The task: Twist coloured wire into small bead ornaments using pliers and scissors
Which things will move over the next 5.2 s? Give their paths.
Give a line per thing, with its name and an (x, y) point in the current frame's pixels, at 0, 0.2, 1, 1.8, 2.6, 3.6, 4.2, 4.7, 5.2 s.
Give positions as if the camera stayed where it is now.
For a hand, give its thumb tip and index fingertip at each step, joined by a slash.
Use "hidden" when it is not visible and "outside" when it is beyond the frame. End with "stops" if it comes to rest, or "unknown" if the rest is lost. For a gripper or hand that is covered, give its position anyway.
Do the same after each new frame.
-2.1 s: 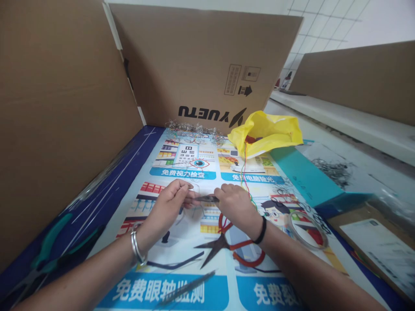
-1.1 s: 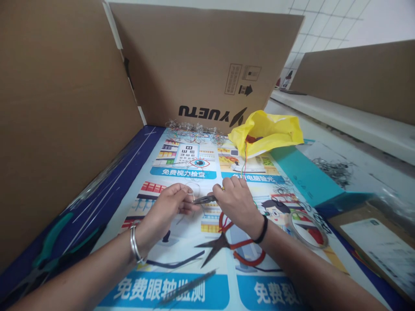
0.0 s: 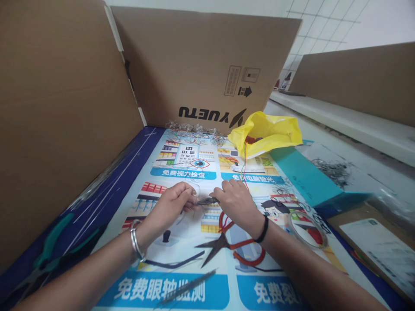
needle-nose pliers: (209, 201) (209, 202) (203, 203) (207, 199) (200, 204) (202, 205) (207, 201) (203, 205) (207, 200)
left hand: (195, 189)/(194, 196) (196, 190)/(195, 197) (195, 191)/(195, 193) (196, 191)/(195, 196) (195, 191)/(192, 196) (197, 194)/(197, 199) (196, 189)/(199, 194) (193, 197)/(198, 197) (195, 199)/(200, 205)
right hand: (216, 193)/(219, 196) (217, 194)/(219, 196) (214, 194)/(209, 188) (217, 191)/(216, 184) (212, 194)/(209, 188) (213, 194)/(213, 193) (214, 194)/(215, 193) (213, 196)/(213, 194) (216, 199)/(216, 194)

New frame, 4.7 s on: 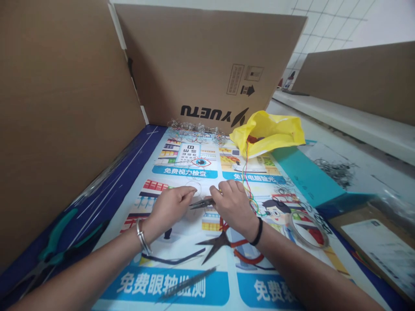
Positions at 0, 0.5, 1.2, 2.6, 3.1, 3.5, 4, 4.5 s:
left hand: (195, 195)/(200, 195) (196, 197)/(201, 203) (196, 197)/(193, 203) (196, 201)/(192, 209) (194, 196)/(196, 205) stops

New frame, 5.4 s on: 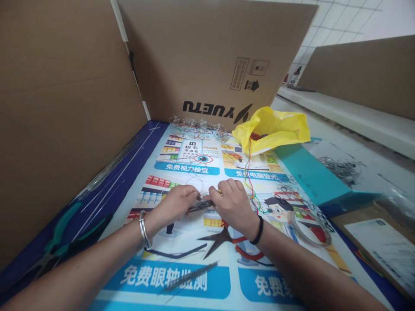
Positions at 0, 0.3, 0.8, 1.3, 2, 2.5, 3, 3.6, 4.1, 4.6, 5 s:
needle-nose pliers: (204, 205) (204, 205) (206, 205) (206, 207) (205, 204) (206, 204) (205, 203) (212, 195) (209, 200) (206, 202) (205, 204)
left hand: (198, 194)/(197, 205) (198, 194)/(197, 205) (199, 193)/(199, 203) (200, 193)/(201, 203) (199, 191)/(200, 200) (199, 192)/(198, 201) (196, 191)/(195, 201) (191, 186)/(189, 197) (194, 189)/(191, 199) (197, 188)/(194, 198) (198, 190)/(197, 200)
right hand: (210, 194)/(213, 193) (209, 195)/(215, 196) (212, 198)/(214, 200) (215, 206)/(213, 208) (215, 202)/(215, 200) (214, 205)/(214, 204) (213, 202)/(214, 199) (219, 195)/(219, 191) (216, 200)/(216, 196) (215, 198)/(215, 199) (212, 204)/(212, 201)

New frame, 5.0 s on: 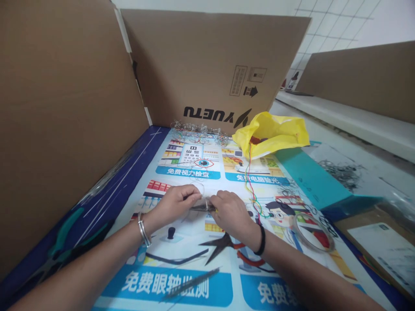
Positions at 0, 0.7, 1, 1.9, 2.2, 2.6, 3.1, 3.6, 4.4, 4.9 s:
needle-nose pliers: (206, 208) (207, 209) (208, 206) (207, 209) (206, 210) (211, 201) (210, 203) (209, 203) (207, 204) (208, 208)
right hand: (213, 208)/(213, 206) (214, 207)/(214, 205) (214, 206)/(215, 203) (214, 208)/(215, 206) (214, 199)/(219, 202) (214, 195)/(221, 199) (217, 199)/(219, 198) (216, 197)/(220, 200) (215, 205)/(216, 203) (214, 209)/(216, 208)

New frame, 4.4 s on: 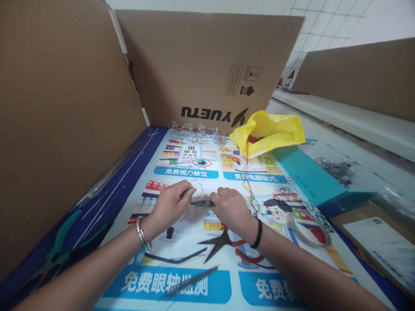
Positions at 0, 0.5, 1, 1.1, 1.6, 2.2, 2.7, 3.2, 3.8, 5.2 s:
needle-nose pliers: (206, 203) (206, 207) (205, 205) (205, 206) (205, 206) (205, 205) (212, 196) (213, 193) (218, 189) (210, 195)
thin silver wire piece: (198, 194) (199, 196) (199, 196) (199, 196) (199, 196) (200, 197) (200, 200) (201, 200) hidden (200, 204)
left hand: (193, 190)/(192, 198) (195, 193)/(193, 201) (195, 192)/(191, 201) (196, 193)/(191, 201) (195, 192)/(191, 201) (195, 193)/(191, 202) (171, 179)/(171, 184) (167, 185)/(162, 191) (200, 206)/(195, 205) (178, 203)/(176, 210)
right hand: (213, 204)/(214, 202) (212, 208)/(214, 207) (213, 206)/(214, 202) (212, 206)/(214, 201) (209, 209)/(212, 209) (211, 207)/(213, 204) (213, 198)/(214, 198) (213, 196)/(214, 198) (214, 191)/(216, 194) (210, 199)/(212, 198)

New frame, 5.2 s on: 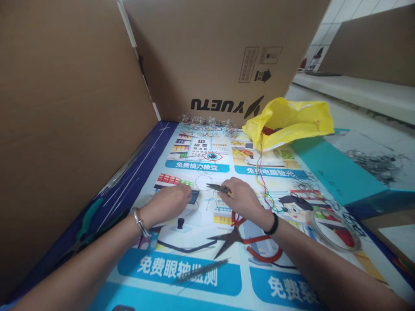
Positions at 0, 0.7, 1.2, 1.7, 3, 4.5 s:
needle-nose pliers: (220, 188) (227, 182) (231, 182) (229, 185) (221, 190) (219, 190)
thin silver wire piece: (210, 198) (208, 191) (216, 190) (214, 193) (207, 189) (206, 189)
left hand: (188, 195)/(186, 202) (195, 190)/(198, 193) (215, 182)/(215, 189) (216, 187)/(211, 193) (207, 176)/(202, 183) (206, 177)/(204, 183)
right hand: (220, 193)/(223, 192) (217, 190)/(218, 191) (221, 190)/(222, 195) (218, 192)/(221, 197) (230, 183)/(231, 178) (231, 181)/(230, 180)

